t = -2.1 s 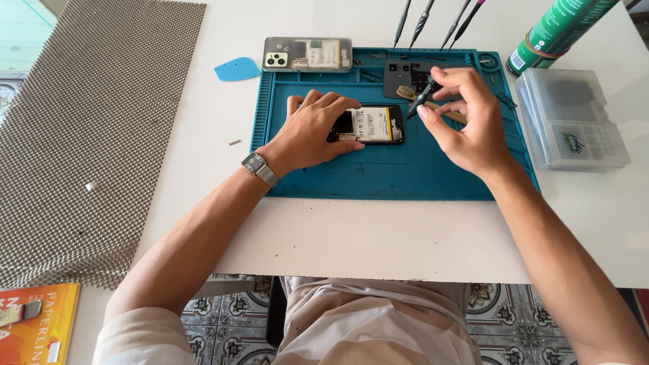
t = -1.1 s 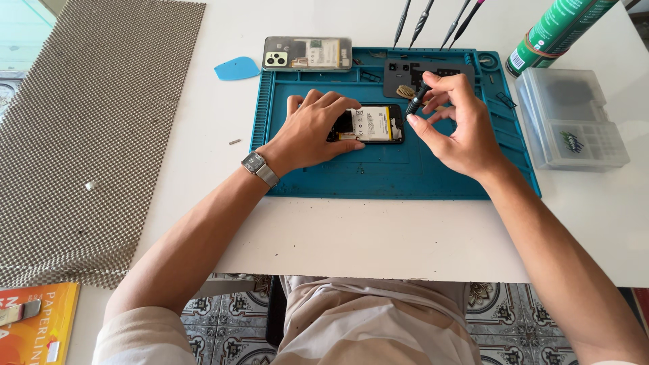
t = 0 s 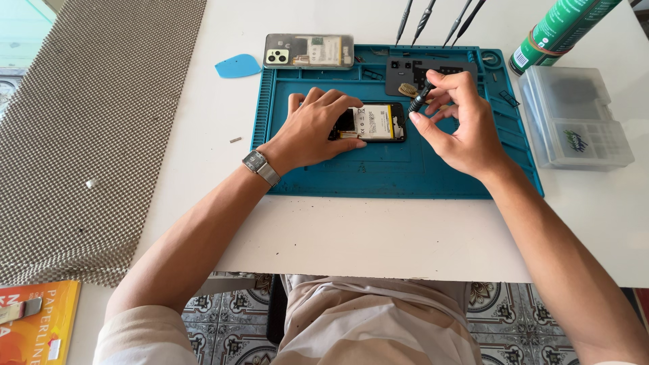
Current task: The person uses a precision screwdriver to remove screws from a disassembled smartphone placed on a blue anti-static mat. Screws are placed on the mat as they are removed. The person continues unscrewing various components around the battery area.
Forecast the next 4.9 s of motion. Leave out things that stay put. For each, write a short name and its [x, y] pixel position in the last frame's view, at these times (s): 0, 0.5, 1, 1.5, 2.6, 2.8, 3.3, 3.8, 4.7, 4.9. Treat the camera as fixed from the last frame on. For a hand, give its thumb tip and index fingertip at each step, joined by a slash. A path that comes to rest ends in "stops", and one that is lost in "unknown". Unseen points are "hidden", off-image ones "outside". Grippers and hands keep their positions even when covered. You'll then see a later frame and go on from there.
dark precision screwdriver: [421, 97] [426, 96] [435, 106] [429, 108] [437, 90] [437, 90] [435, 91] [435, 90] [416, 106] [416, 106]
left hand: [363, 147]/[359, 108] [363, 147]/[359, 109] [363, 146]/[358, 110] [362, 146]/[358, 110] [363, 150]/[367, 106] [363, 150]/[367, 107] [364, 151]/[368, 108] [363, 149]/[366, 109] [378, 145]/[375, 138] [376, 144]/[373, 139]
right hand: [414, 118]/[429, 80] [426, 101]/[442, 80] [433, 99]/[453, 77] [426, 102]/[447, 80] [437, 89]/[459, 68] [438, 89]/[458, 68] [434, 91]/[454, 65] [435, 91]/[456, 69] [417, 112]/[444, 88] [418, 112]/[445, 88]

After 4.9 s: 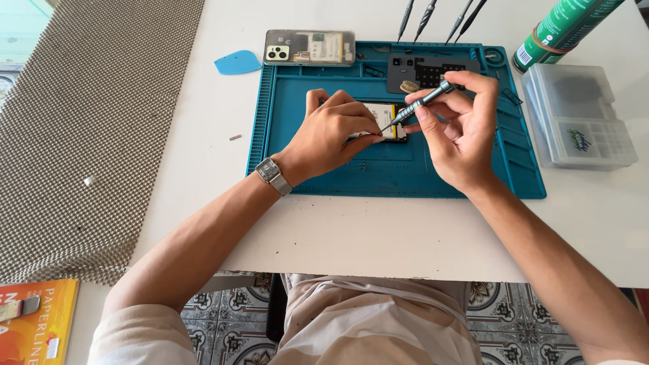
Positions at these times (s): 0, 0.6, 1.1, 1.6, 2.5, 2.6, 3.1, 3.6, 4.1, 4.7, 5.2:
dark precision screwdriver: [419, 103] [416, 106] [409, 112] [429, 94] [436, 89] [436, 89] [423, 87] [424, 91] [425, 89] [434, 92] [430, 97]
left hand: [378, 142]/[375, 136] [378, 144]/[375, 139] [379, 149]/[374, 142] [377, 153]/[378, 102] [363, 148]/[361, 92] [364, 147]/[362, 93] [363, 147]/[358, 96] [363, 146]/[358, 97] [362, 147]/[357, 98] [342, 152]/[339, 83] [332, 155]/[336, 92]
right hand: [420, 110]/[448, 85] [417, 112]/[441, 83] [412, 117]/[432, 93] [431, 95]/[455, 71] [436, 87]/[459, 64] [435, 89]/[457, 65] [418, 103]/[434, 69] [421, 99]/[436, 83] [426, 107]/[438, 80] [424, 110]/[442, 79] [420, 115]/[436, 86]

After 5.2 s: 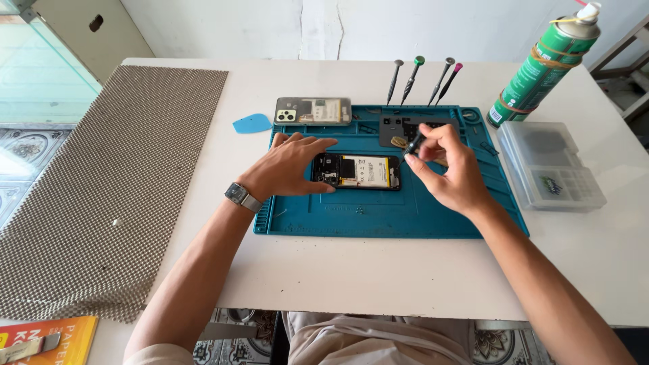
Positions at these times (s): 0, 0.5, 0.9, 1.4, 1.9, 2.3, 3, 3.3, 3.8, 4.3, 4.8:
dark precision screwdriver: [415, 144] [413, 145] [414, 147] [395, 171] [376, 183] [392, 175] [414, 152] [417, 150] [412, 154] [403, 158] [411, 153]
opened smartphone with exposed battery: [356, 171] [355, 171] [355, 171] [350, 162] [351, 165] [341, 169] [350, 173] [356, 173] [367, 169] stops
left hand: [331, 195]/[334, 140] [332, 194]/[333, 141] [332, 193]/[334, 141] [335, 193]/[322, 144] [343, 202]/[311, 174] [344, 207]/[313, 173] [369, 210]/[331, 165] [356, 222]/[341, 155] [377, 209]/[365, 158] [372, 191]/[362, 190] [343, 178]/[341, 172]
right hand: [407, 159]/[419, 135] [409, 156]/[421, 136] [414, 154]/[427, 138] [396, 173]/[404, 156] [381, 181]/[395, 170] [395, 170]/[408, 157] [421, 145]/[437, 132] [423, 144]/[441, 129] [419, 147]/[437, 131] [411, 152]/[426, 136] [421, 146]/[437, 130]

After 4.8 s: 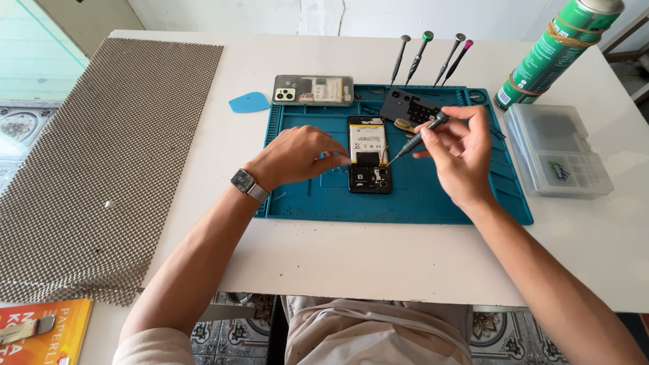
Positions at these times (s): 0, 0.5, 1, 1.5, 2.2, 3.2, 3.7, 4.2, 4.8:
dark precision screwdriver: [417, 139] [408, 146] [408, 147] [410, 146] [409, 144] [309, 118] [300, 127] stops
left hand: [346, 165]/[344, 159] [317, 156]/[322, 151] [322, 164]/[325, 162] [325, 166]/[326, 162] [340, 149]/[332, 151] [307, 163]/[283, 162] [303, 165]/[281, 161] [303, 164]/[278, 163] [302, 164]/[276, 163]
right hand: [427, 131]/[445, 114] [415, 141]/[431, 122] [415, 140]/[431, 123] [417, 140]/[431, 122] [414, 141]/[431, 122] [302, 113]/[296, 90] [289, 125]/[283, 105] stops

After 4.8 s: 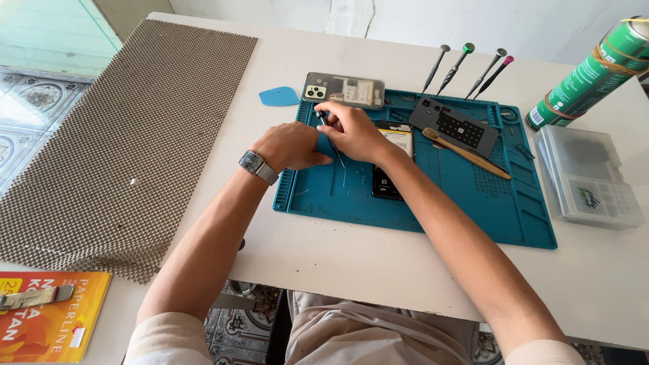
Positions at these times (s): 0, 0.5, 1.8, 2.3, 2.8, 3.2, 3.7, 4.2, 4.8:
dark precision screwdriver: [329, 132] [333, 126] [442, 120] [441, 122] [442, 121] [440, 123] [429, 131] [421, 134] [402, 143]
left hand: [327, 164]/[301, 161] [328, 163]/[315, 157] [410, 162]/[407, 158] [409, 163]/[405, 160] [409, 163]/[405, 160] [409, 164]/[405, 161] [407, 162]/[402, 157] [370, 162]/[375, 153] [360, 178]/[368, 171]
right hand: [316, 128]/[313, 108] [323, 117]/[318, 101] [453, 107]/[471, 85] [448, 113]/[468, 89] [450, 113]/[469, 91] [446, 115]/[467, 94] [433, 127]/[452, 106] [423, 128]/[436, 106] [400, 140]/[410, 119]

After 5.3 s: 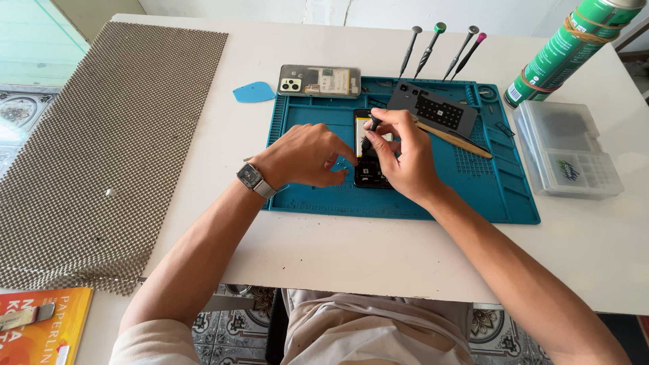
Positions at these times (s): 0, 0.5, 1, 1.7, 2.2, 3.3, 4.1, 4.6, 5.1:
left hand: [337, 175]/[350, 166] [336, 175]/[348, 165] [336, 173]/[348, 166] [337, 173]/[348, 166] [332, 153]/[343, 146] [330, 159]/[336, 154] [344, 169]/[349, 154] [348, 162]/[347, 158] [352, 165]/[349, 155]
right hand: [367, 134]/[373, 113] [372, 134]/[374, 118] [367, 141]/[369, 120] [365, 148]/[371, 130] [365, 147]/[367, 123] [362, 148]/[366, 125] [369, 139]/[381, 113] [372, 137]/[384, 111] [372, 135]/[386, 108]

